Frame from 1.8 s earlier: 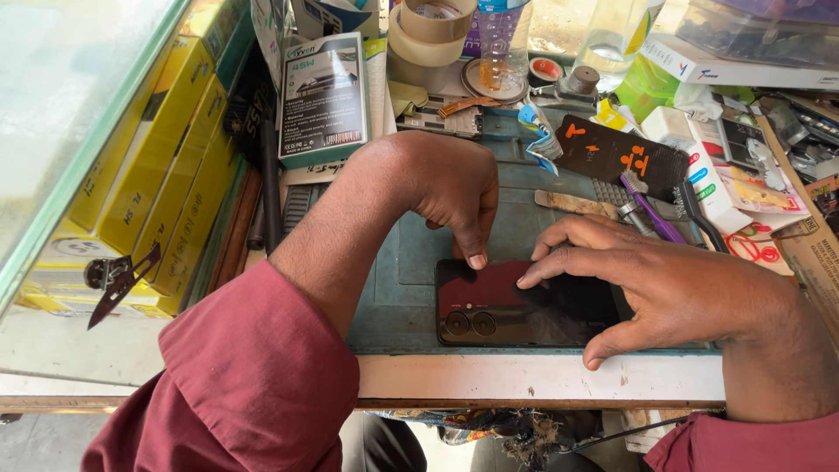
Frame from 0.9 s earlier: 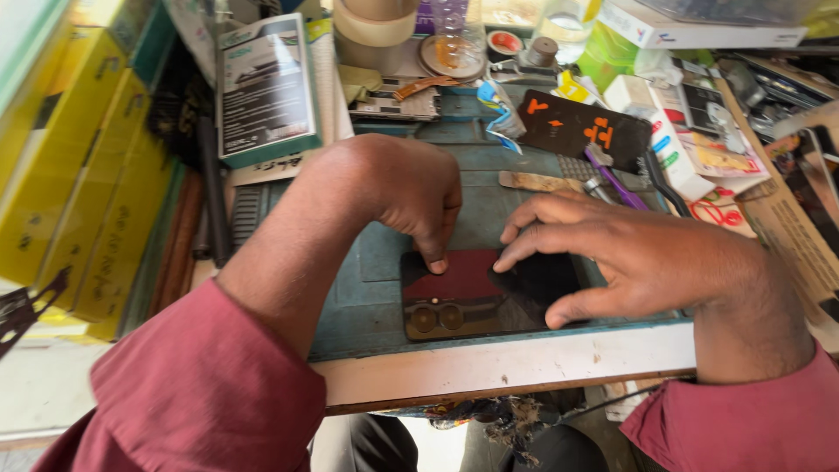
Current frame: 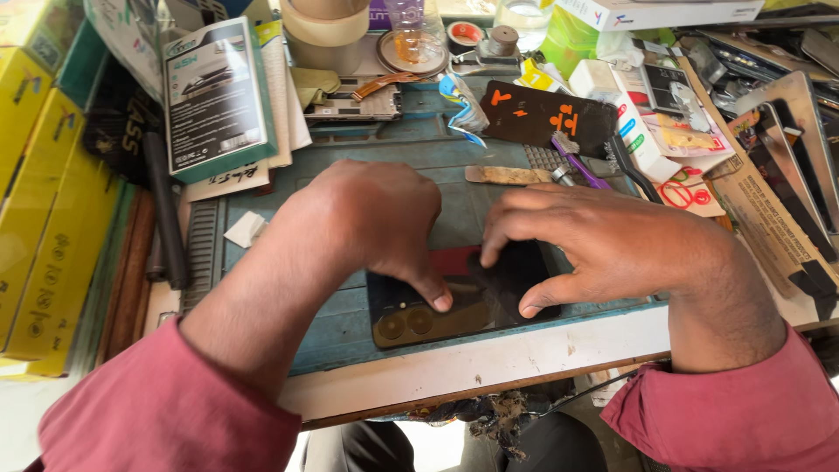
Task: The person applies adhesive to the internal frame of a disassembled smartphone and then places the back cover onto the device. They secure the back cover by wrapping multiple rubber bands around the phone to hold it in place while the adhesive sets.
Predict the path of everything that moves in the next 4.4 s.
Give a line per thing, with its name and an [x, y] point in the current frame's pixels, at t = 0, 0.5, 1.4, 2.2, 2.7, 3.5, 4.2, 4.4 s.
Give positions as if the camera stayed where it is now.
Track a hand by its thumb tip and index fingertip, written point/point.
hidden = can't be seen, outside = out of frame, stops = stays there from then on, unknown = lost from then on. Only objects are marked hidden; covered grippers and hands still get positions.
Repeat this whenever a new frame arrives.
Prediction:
black smartphone: [463, 292] [473, 290] [497, 151] [498, 129] [503, 148] [497, 108] [493, 100] [477, 102]
left hand: [437, 313]/[400, 250] [455, 331]/[445, 263] [472, 175]/[449, 142] [457, 115]/[434, 96] [475, 110]/[462, 109] [439, 75]/[443, 70] [528, 126]/[461, 50] [537, 128]/[464, 39]
right hand: [526, 322]/[489, 263] [535, 320]/[496, 236] [563, 141]/[552, 126] [565, 125]/[556, 89] [508, 205]/[510, 121] [515, 180]/[509, 91] [513, 176]/[513, 133] [489, 216]/[505, 171]

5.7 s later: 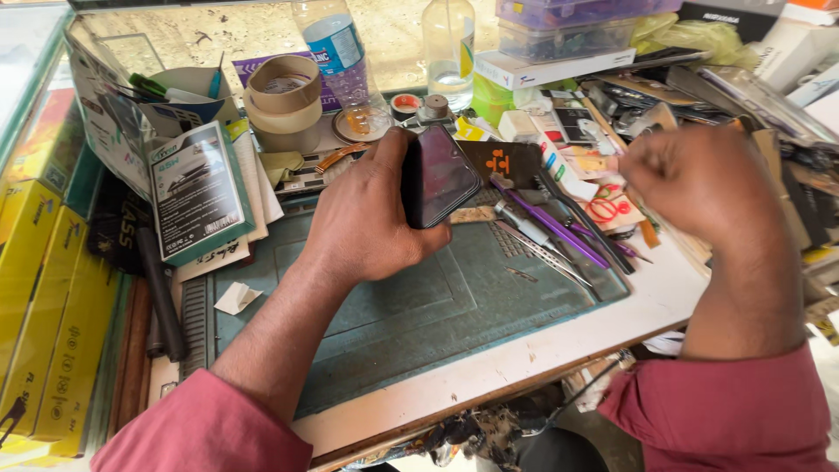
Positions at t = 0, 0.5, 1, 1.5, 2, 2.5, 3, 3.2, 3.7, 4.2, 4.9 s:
black smartphone: [430, 180] [425, 188] [391, 204] [376, 212] [403, 236] [419, 237] [403, 242] [407, 240] [384, 249] [381, 201] [438, 239]
red rubber band: hidden hidden hidden [444, 165] [466, 180] [505, 162] [485, 157] [485, 166] [482, 221] [453, 148] [504, 197]
left hand: [441, 229]/[403, 149] [427, 234]/[398, 155] [425, 232]/[419, 153] [414, 199]/[437, 156] [432, 235]/[464, 187] [443, 256]/[484, 177] [450, 247]/[478, 186] [448, 251]/[477, 180] [441, 251]/[437, 190] [407, 206]/[419, 113] [458, 295]/[469, 186]
right hand: [620, 168]/[631, 163] [606, 218]/[619, 215] [591, 190]/[605, 177] [466, 160]/[467, 150] [472, 166]/[464, 156] [536, 132]/[521, 85] [513, 160]/[492, 99] [505, 173]/[479, 106] [526, 226]/[502, 165] [596, 140]/[575, 177] [664, 144]/[475, 129]

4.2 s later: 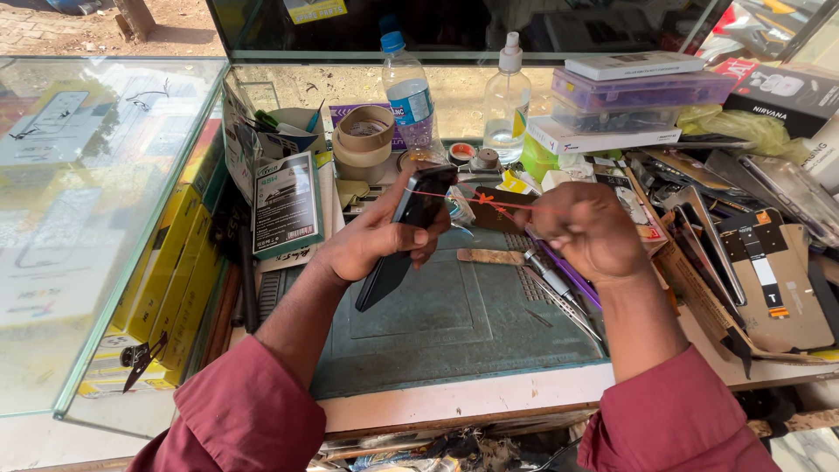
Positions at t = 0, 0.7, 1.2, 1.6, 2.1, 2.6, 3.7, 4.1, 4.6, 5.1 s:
black smartphone: [405, 233] [447, 269] [437, 252] [417, 229] [413, 239] [426, 240] [432, 237] [428, 224] [432, 232] [426, 236]
red rubber band: [472, 199] [499, 243] [475, 247] [457, 205] [473, 206] [490, 213] [461, 218] [451, 204] [457, 209] [463, 207]
left hand: [421, 240]/[446, 170] [454, 316]/[479, 231] [448, 288]/[448, 210] [440, 254]/[430, 179] [438, 261]/[459, 191] [445, 284]/[468, 179] [447, 269]/[432, 200] [445, 259]/[423, 186] [450, 264]/[430, 197] [456, 263]/[438, 199]
right hand: [587, 207]/[574, 235] [613, 221]/[490, 187] [514, 293]/[467, 237] [486, 245]/[489, 241] [499, 212]/[508, 210] [629, 186]/[594, 218] [471, 258]/[467, 233] [462, 243]/[471, 214] [472, 239]/[479, 204] [481, 231]/[484, 204]

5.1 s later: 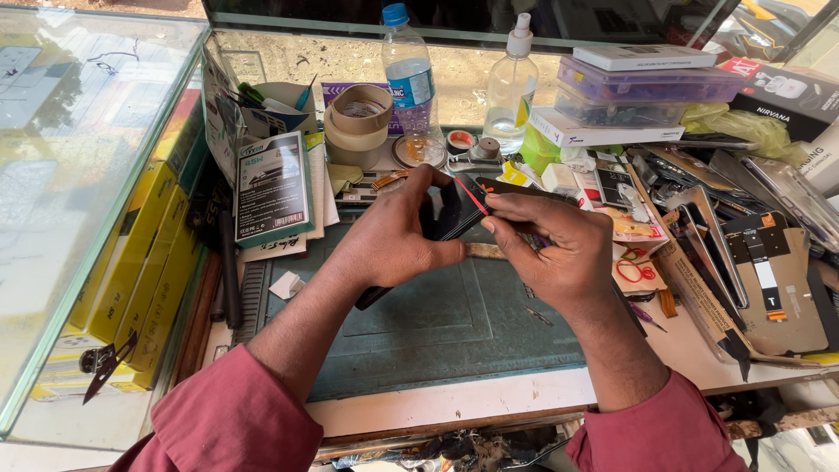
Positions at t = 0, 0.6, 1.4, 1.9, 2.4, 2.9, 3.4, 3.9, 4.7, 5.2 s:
black smartphone: [429, 226] [437, 258] [434, 258] [446, 239] [439, 233] [437, 245] [459, 236] [464, 236] stops
red rubber band: [472, 197] [466, 192] [456, 195] [445, 176] [435, 166] [443, 175] [472, 190] [474, 191] [478, 195] [479, 197]
left hand: [461, 255]/[442, 186] [443, 225]/[486, 261] [394, 194]/[495, 224] [410, 198]/[475, 190] [401, 186]/[473, 195] [430, 187]/[459, 158] [427, 181]/[463, 200] [419, 193]/[457, 188] [428, 195]/[463, 203] [426, 193]/[457, 198]
right hand: [490, 224]/[496, 195] [507, 219]/[508, 183] [500, 224]/[505, 207] [488, 222]/[499, 166] [451, 248]/[472, 183] [462, 243]/[473, 177] [487, 210]/[495, 190] [530, 195]/[508, 191] [527, 196]/[507, 200] [536, 197]/[502, 197]

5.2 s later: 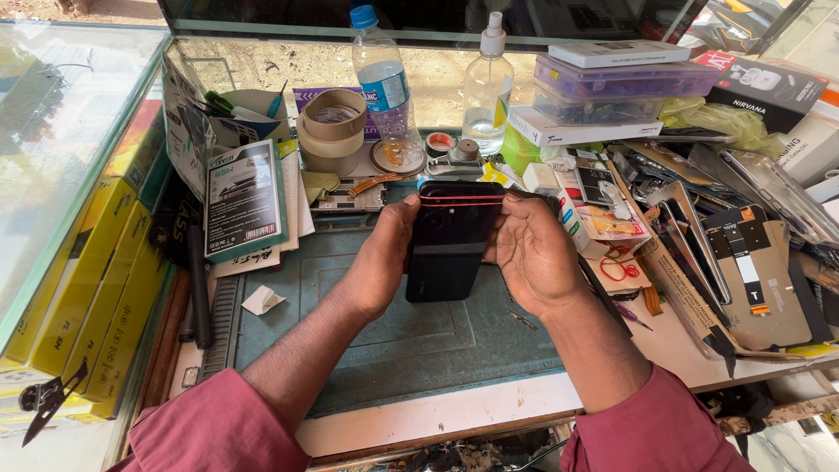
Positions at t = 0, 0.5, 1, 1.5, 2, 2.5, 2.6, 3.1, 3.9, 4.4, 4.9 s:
left hand: [406, 198]/[439, 201] [410, 198]/[448, 215] [407, 197]/[443, 209] [426, 192]/[433, 169] [422, 190]/[427, 170] [410, 185]/[423, 169] [412, 189]/[427, 169] [407, 191]/[427, 165] [425, 201]/[434, 187] [439, 206]/[436, 194] [432, 208]/[433, 199]
right hand: [517, 198]/[484, 200] [515, 202]/[491, 199] [514, 200]/[501, 198] [499, 197]/[477, 192] [494, 199]/[472, 200] [494, 199]/[476, 209] [494, 201]/[475, 207] [493, 199]/[475, 212] [477, 212]/[473, 220] [475, 219]/[467, 214] [475, 223]/[473, 234]

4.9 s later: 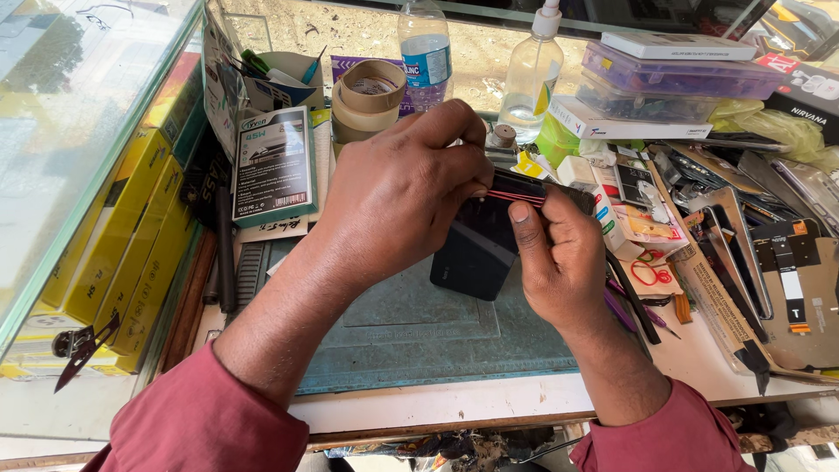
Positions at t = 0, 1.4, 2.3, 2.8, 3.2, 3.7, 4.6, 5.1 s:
black smartphone: [484, 233] [478, 232] [483, 224] [480, 234] [492, 250] [499, 259] [494, 227] [495, 228]
red rubber band: [513, 197] [499, 185] [503, 177] [503, 183] [506, 188] [506, 190] [518, 183] [511, 186]
left hand: [475, 189]/[478, 180] [446, 159]/[455, 144] [459, 172]/[475, 166] [458, 177]/[468, 192] [468, 184]/[477, 190] [470, 181]/[475, 170] [469, 180]/[482, 188] [460, 181]/[474, 187]
right hand: [515, 209]/[510, 221] [518, 205]/[515, 228] [528, 190]/[508, 188] [531, 192]/[507, 177] [538, 193]/[512, 180] [538, 194]/[515, 182] [547, 192]/[529, 198] [541, 194]/[516, 185]

